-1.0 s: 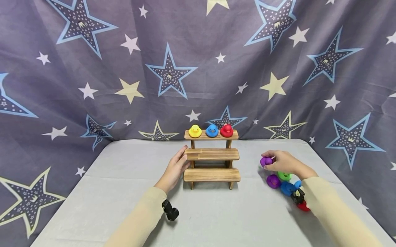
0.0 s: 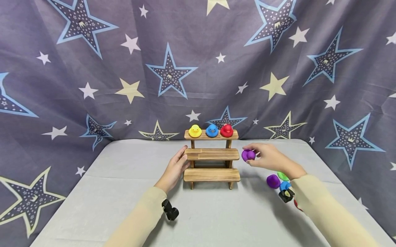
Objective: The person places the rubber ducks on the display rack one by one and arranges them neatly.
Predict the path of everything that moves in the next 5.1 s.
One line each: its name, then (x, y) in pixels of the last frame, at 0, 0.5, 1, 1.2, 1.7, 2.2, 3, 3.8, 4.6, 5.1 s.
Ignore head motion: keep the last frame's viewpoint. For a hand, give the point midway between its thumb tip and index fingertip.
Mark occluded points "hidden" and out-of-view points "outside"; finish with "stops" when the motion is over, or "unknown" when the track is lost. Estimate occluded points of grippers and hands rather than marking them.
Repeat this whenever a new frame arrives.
purple rubber duck: (249, 156) (233, 157) (215, 156) (208, 154) (199, 152) (196, 151) stops
right hand: (242, 154) (226, 156) (207, 155) (202, 153) (193, 151) (191, 150) (190, 150) (195, 151) (220, 155) (237, 158)

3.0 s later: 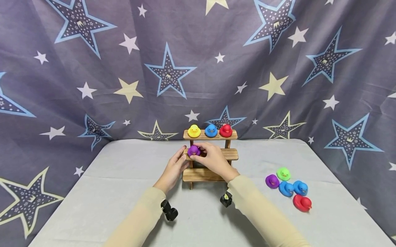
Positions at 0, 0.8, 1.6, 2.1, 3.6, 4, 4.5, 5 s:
right hand: (189, 150) (194, 151) (219, 155) (236, 158) (261, 178) stops

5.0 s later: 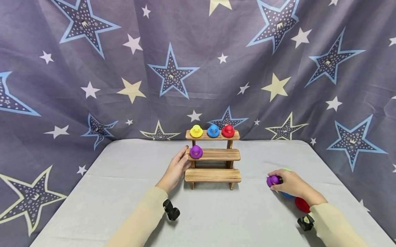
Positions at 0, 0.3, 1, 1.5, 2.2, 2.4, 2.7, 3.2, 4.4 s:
purple rubber duck: (273, 181) (272, 178) (270, 169) (261, 164) (239, 158) (232, 157) (224, 155) (216, 152) (213, 152)
right hand: (264, 181) (263, 177) (260, 167) (253, 163) (231, 158) (225, 157) (217, 155) (210, 152) (207, 151)

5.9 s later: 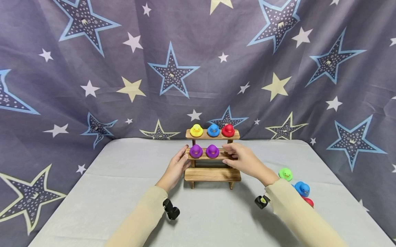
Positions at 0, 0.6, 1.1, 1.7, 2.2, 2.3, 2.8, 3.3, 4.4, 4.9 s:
blue rubber duck: (288, 189) (288, 189) (288, 189) (288, 189) (288, 189) (288, 189) (287, 188) (288, 189) (289, 186) (288, 180)
right hand: (218, 153) (236, 158) (253, 165) (273, 175) (276, 182) (277, 184) (278, 188) (279, 189) (281, 186) (279, 181)

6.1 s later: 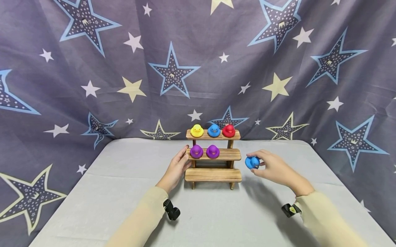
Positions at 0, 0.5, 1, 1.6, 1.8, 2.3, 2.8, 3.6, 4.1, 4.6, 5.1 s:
blue rubber duck: (252, 163) (237, 156) (232, 153) stops
right hand: (245, 162) (231, 155) (225, 151) (224, 152) (224, 152) (225, 152) (225, 152) (242, 149) (256, 151) (270, 161) (276, 170)

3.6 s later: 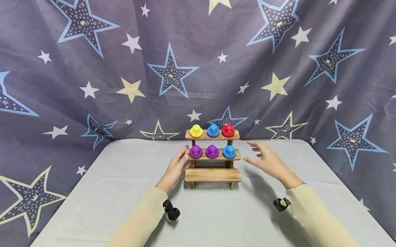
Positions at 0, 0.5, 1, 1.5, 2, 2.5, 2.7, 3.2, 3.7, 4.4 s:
green rubber duck: (286, 175) (286, 175) (286, 175) (286, 174) (286, 174) (286, 174) (286, 174) (285, 171) (281, 167) (263, 167)
right hand: (241, 149) (255, 150) (269, 161) (276, 169) (278, 172) (278, 172) (278, 171) (277, 168) (271, 165) (254, 165)

